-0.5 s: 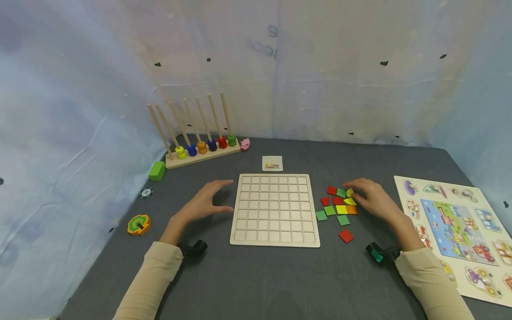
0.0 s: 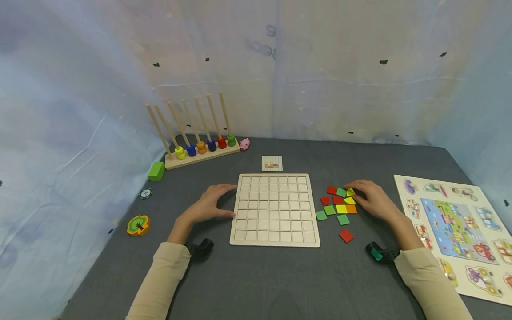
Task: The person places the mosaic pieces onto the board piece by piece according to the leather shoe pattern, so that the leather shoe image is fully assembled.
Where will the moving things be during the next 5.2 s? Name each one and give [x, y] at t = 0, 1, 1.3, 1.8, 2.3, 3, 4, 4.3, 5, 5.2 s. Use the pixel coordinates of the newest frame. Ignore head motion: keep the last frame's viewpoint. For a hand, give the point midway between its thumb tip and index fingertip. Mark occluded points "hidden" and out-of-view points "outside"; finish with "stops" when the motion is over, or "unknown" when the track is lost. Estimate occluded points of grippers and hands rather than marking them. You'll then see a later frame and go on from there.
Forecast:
yellow trapezoid mosaic tile: [350, 192] [315, 183] [285, 190] [256, 203] stops
right hand: [347, 192] [310, 186] [280, 193] [253, 199] [249, 201] [249, 206] [296, 198] [326, 192] [349, 200] [348, 202]

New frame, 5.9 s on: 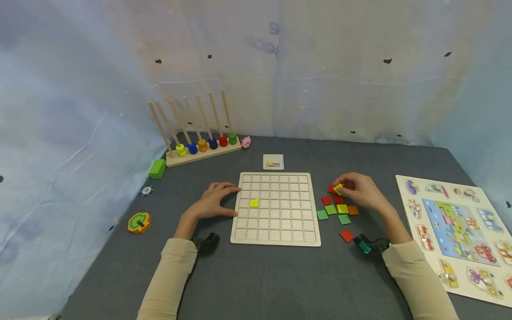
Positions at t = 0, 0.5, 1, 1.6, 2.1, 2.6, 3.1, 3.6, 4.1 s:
yellow trapezoid mosaic tile: [338, 188] [293, 195] [274, 203] stops
right hand: [333, 189] [289, 192] [269, 200] [269, 203] [280, 200] [314, 197] [339, 205] [349, 213] [347, 211]

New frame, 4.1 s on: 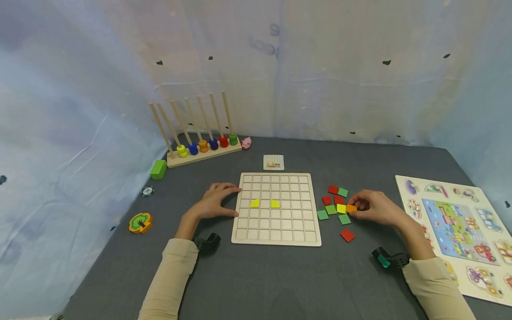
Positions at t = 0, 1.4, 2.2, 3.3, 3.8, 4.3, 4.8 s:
orange square mosaic tile: [351, 209] [257, 212] stops
right hand: [347, 211] [253, 214] [251, 216] [297, 198] [320, 201] [335, 206] [339, 208]

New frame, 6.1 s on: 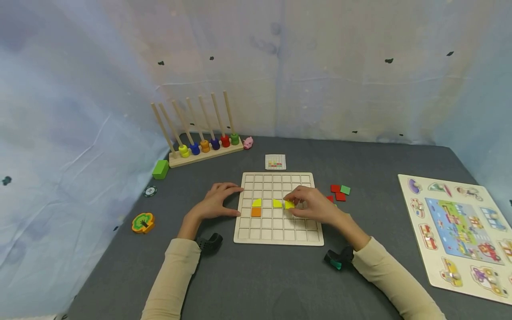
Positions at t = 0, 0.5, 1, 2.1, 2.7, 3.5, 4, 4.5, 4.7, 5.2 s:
yellow square mosaic tile: [289, 204] [267, 213] stops
green square mosaic tile: [325, 214] [325, 214] [325, 214] hidden [324, 214] [322, 210] [289, 215] [262, 223] [256, 224] [255, 223]
right hand: [285, 207] [265, 216] [265, 216] [295, 205] [320, 213] [318, 212] [286, 216] [258, 225] [254, 230] [253, 227]

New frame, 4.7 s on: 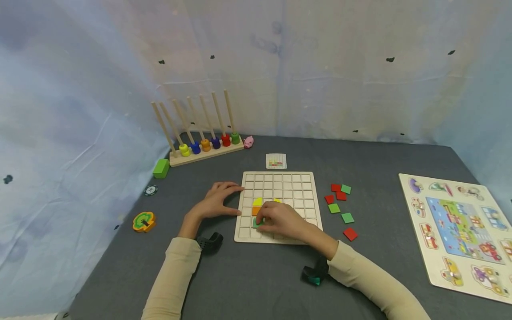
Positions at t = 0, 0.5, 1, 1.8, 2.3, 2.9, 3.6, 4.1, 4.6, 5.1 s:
red square mosaic tile: [341, 196] [341, 196] [341, 196] hidden hidden [341, 197] [338, 195] [306, 212] [273, 221] [267, 223]
right hand: [255, 229] [254, 226] [255, 222] [313, 196] [331, 193] [339, 198] [335, 199] [303, 214] [270, 225] [265, 227]

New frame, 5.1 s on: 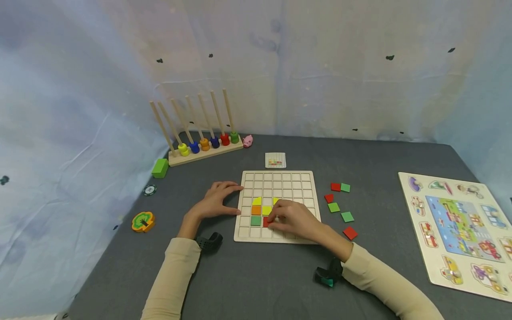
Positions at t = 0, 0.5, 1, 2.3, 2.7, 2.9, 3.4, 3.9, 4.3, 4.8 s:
red square mosaic tile: [335, 187] [335, 187] hidden [337, 185] [321, 188] [306, 196] [278, 222] stops
right hand: [265, 227] [267, 219] [305, 197] [329, 187] [315, 189] [299, 198] [275, 227] [276, 227] [275, 224] [301, 205]

